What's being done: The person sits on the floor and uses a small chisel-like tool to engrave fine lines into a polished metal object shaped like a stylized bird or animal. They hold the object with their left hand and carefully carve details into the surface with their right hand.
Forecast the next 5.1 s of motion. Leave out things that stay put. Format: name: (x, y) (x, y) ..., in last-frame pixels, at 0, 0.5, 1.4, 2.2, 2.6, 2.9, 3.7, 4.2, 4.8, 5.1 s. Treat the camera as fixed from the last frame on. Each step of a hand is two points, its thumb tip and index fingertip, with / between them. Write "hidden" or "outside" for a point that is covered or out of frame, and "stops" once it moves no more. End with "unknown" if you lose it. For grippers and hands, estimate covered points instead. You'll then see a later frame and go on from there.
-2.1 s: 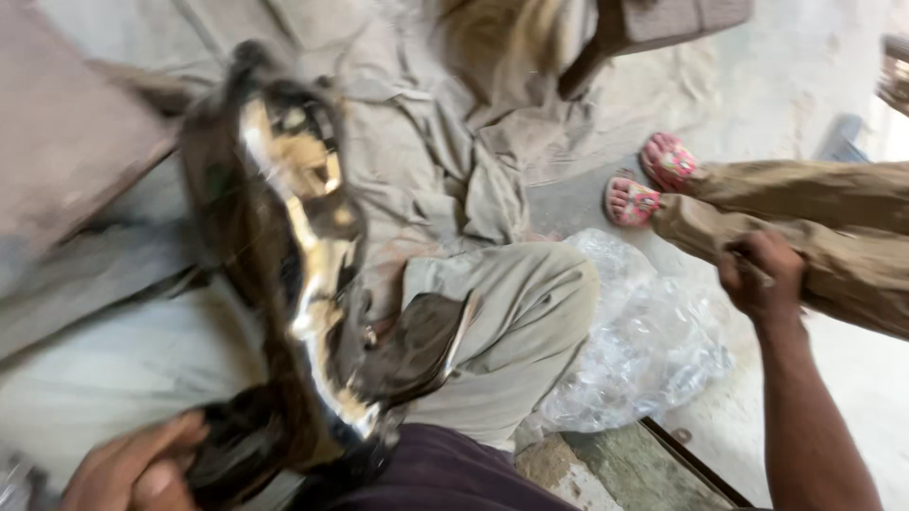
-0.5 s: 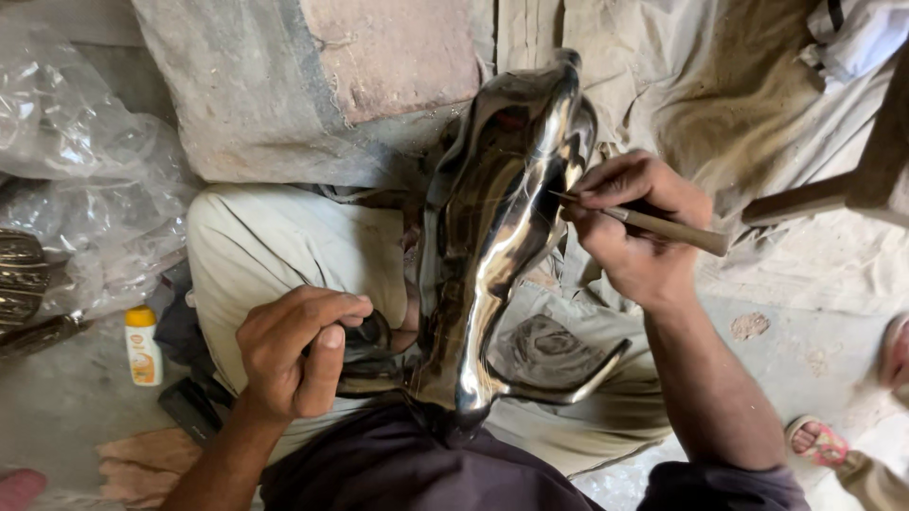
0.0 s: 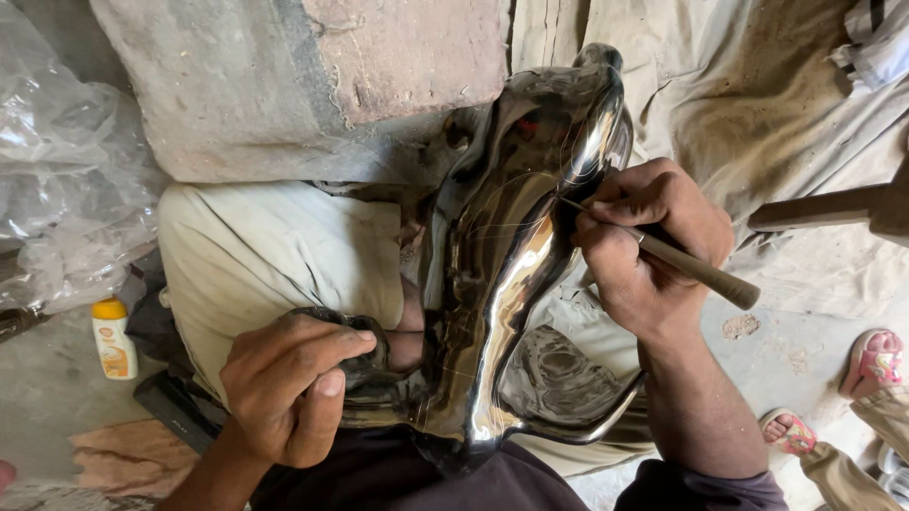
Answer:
polished metal animal sculpture: (511, 255) (517, 250) (522, 241) (526, 229) (527, 242) (529, 242) (527, 247) (530, 243) (533, 249) (535, 250)
wooden-handled engraving tool: (668, 254) (671, 250) (666, 263) (661, 278) (703, 218) (721, 198) (697, 230) (679, 246) (669, 266) (659, 278)
left hand: (335, 361)/(360, 330) (339, 365)/(365, 332) (344, 361)/(365, 328) (348, 360)/(365, 326) (347, 365)/(366, 331) (351, 365)/(368, 332) (354, 366)/(371, 331) (358, 365)/(375, 328) (367, 357)/(383, 323) (371, 357)/(389, 318)
right hand: (602, 217)/(619, 226) (595, 226)/(609, 227) (608, 249)/(623, 252) (607, 263)/(622, 269) (645, 212)/(643, 198) (644, 188)/(651, 183) (646, 203)/(650, 209) (627, 233)/(645, 232) (620, 250)/(637, 252) (612, 261)/(626, 265)

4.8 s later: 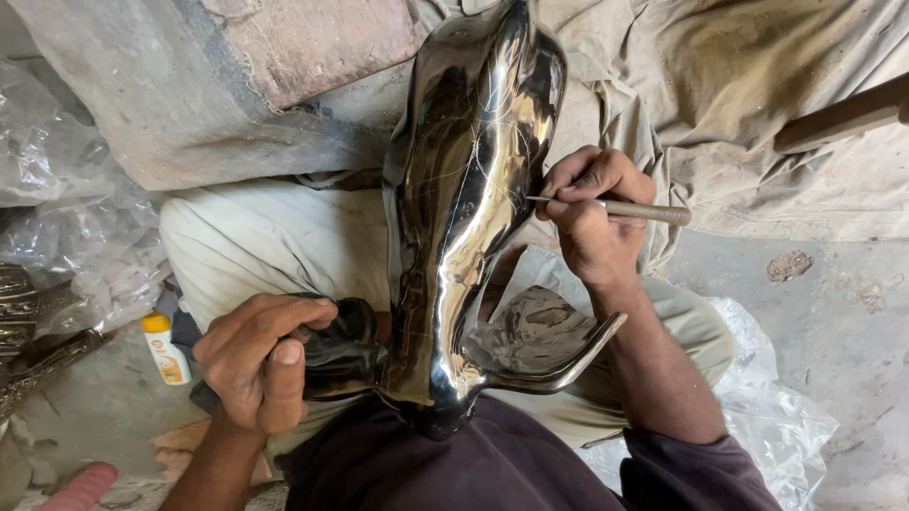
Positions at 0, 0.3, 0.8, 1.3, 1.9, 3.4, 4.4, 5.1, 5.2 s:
polished metal animal sculpture: (459, 210) (461, 210) (465, 204) (464, 217) (418, 203) (411, 178) (398, 161) stops
wooden-handled engraving tool: (614, 207) (608, 222) (607, 222) (613, 223) (631, 168) (551, 141) (469, 198) (452, 230) (448, 231)
left hand: (294, 331)/(317, 300) (297, 330)/(321, 295) (300, 329)/(321, 295) (297, 334)/(320, 300) (262, 324)/(293, 298) (261, 313)/(291, 297) (256, 298)/(280, 294) (253, 298)/(274, 293) (254, 296)/(272, 291)
right hand: (561, 198)/(576, 197) (557, 212)/(570, 213) (553, 214)/(569, 211) (559, 216)/(571, 215) (555, 152)/(559, 147) (493, 130)/(503, 139) (443, 166)/(458, 165) (443, 184)/(446, 192) (438, 185)/(439, 198)

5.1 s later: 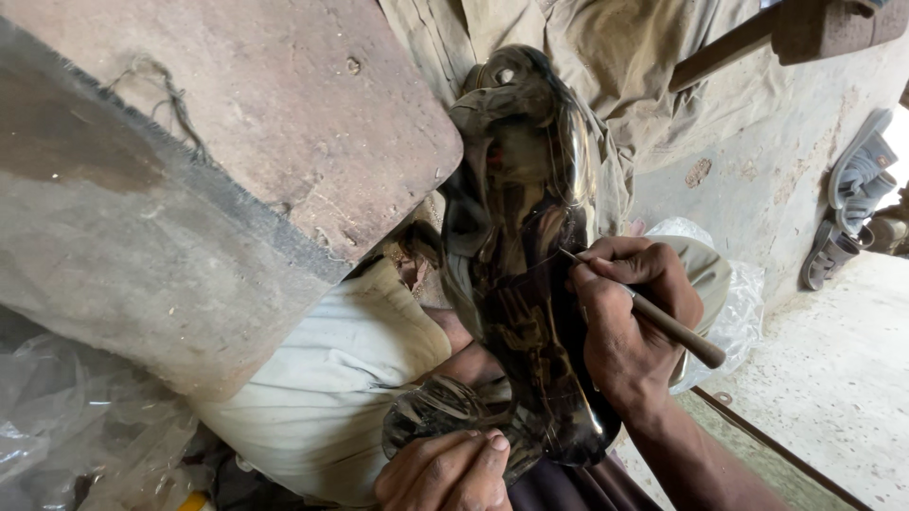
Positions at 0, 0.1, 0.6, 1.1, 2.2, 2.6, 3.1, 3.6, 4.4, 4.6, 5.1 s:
polished metal animal sculpture: (525, 258) (529, 259) (526, 258) (524, 252) (526, 254) (535, 257) (540, 253) (540, 248) (566, 277) (589, 283) (603, 254)
wooden-handled engraving tool: (643, 307) (643, 310) (627, 330) (603, 338) (655, 280) (649, 283) (629, 292) (616, 311) (799, 268) (730, 220) (761, 230)
left hand: (493, 451)/(501, 434) (493, 449)/(501, 435) (504, 445)/(505, 435) (507, 445)/(508, 436) (509, 443)/(507, 439) (521, 450)/(520, 443) (525, 451)/(525, 441) (529, 447)/(527, 439) (498, 459)/(500, 419) (513, 454)/(515, 413) (571, 454)/(536, 399)
right hand: (597, 268)/(610, 275) (594, 270)/(608, 283) (578, 271)/(595, 288) (554, 283)/(577, 296) (608, 241)/(622, 260) (602, 232)/(620, 249) (580, 241)/(596, 259) (557, 270)/(580, 275) (757, 261)/(774, 269) (694, 217)/(706, 219) (705, 227)/(718, 227)

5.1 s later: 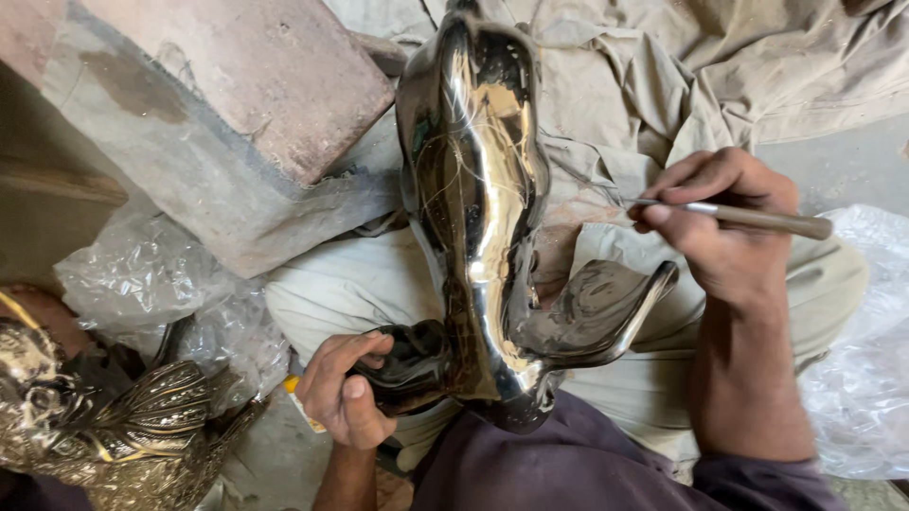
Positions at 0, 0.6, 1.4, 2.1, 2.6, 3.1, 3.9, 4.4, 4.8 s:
polished metal animal sculpture: (480, 213) (488, 228) (433, 208) (441, 203) stops
wooden-handled engraving tool: (727, 214) (663, 215) (544, 252) (536, 244) (535, 251) (534, 263) (536, 276) (534, 289) (535, 307)
left hand: (359, 371)/(370, 326) (362, 372)/(376, 330) (336, 350)/(357, 320) (335, 353)/(361, 330) (337, 351)/(361, 328) (339, 351)/(362, 327) stops
right hand: (644, 204)/(661, 205) (606, 220)/(617, 211) (498, 232)/(512, 240) (496, 225)/(511, 234) (493, 237)/(509, 249) (487, 254)/(507, 269) (477, 269)/(509, 284) (474, 286)/(503, 295) (470, 288)/(496, 295)

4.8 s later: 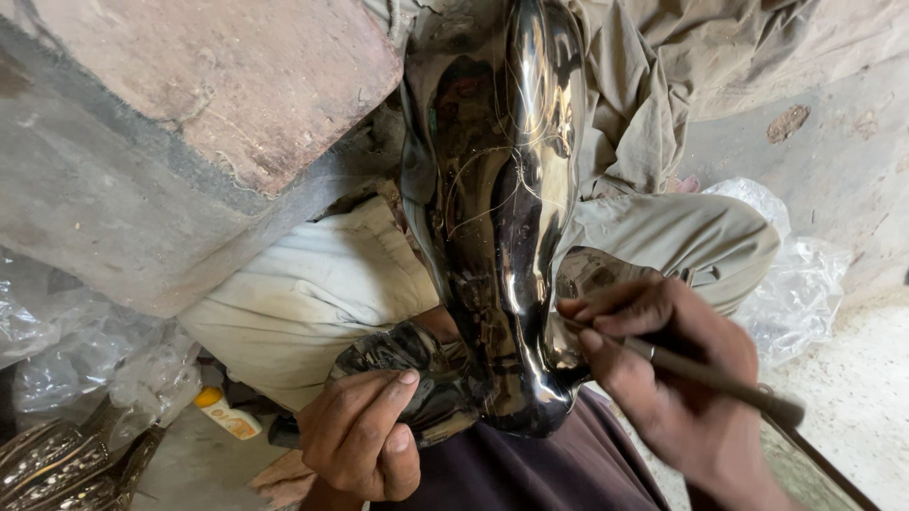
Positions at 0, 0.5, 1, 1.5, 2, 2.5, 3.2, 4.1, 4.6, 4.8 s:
polished metal animal sculpture: (497, 207) (502, 211) (499, 214) (494, 228) (489, 226) (476, 255) (436, 254) (434, 233) (435, 224) (436, 225)
wooden-handled engraving tool: (675, 363) (633, 378) (634, 374) (633, 392) (626, 403) (670, 396) (512, 310) (506, 301) (512, 306) (517, 305)
left hand: (395, 416)/(407, 369) (398, 419)/(405, 370) (398, 421)/(408, 371) (398, 420)/(409, 373) (397, 420)/(407, 372) (384, 429)/(396, 381) (385, 433)/(402, 393) (393, 434)/(401, 385) stops
right hand: (581, 337)/(598, 336) (573, 344)/(589, 342) (565, 341)/(588, 344) (560, 362)/(582, 359) (554, 386)/(572, 376) (589, 380)/(598, 371) (460, 293)/(483, 272) (465, 283)/(478, 283) (470, 303)/(485, 300) (472, 302)/(490, 298)

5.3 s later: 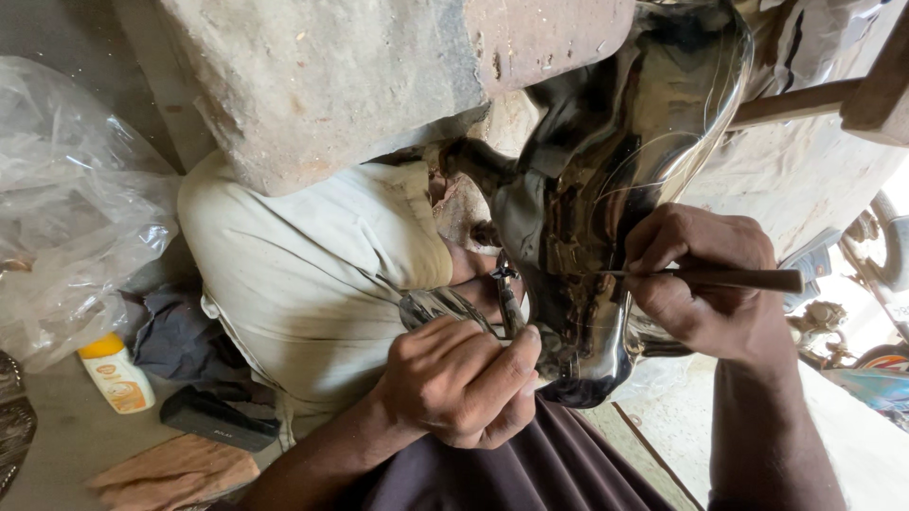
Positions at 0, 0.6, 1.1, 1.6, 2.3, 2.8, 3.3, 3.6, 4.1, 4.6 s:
polished metal animal sculpture: (599, 192) (606, 189) (610, 194) (612, 196) (643, 248) (662, 298) (568, 278) (600, 294) (784, 361) (835, 271)
wooden-handled engraving tool: (703, 277) (716, 282) (715, 293) (714, 312) (781, 333) (791, 334) outside outside (826, 329) (698, 386)
left hand: (526, 371)/(534, 323) (518, 370)/(532, 321) (517, 370)/(525, 323) (513, 373)/(520, 325) (514, 379)/(519, 341) (501, 421)/(479, 385) (521, 448)/(498, 393) (529, 470)/(501, 420) (758, 507)/(694, 369) outside
right hand: (644, 283)/(655, 282) (651, 298)/(672, 300) (658, 308)/(677, 312) (657, 326)/(675, 330) (747, 313)/(754, 324) (812, 317)/(791, 290) outside outside (847, 307)/(826, 313) (722, 367)/(712, 358)

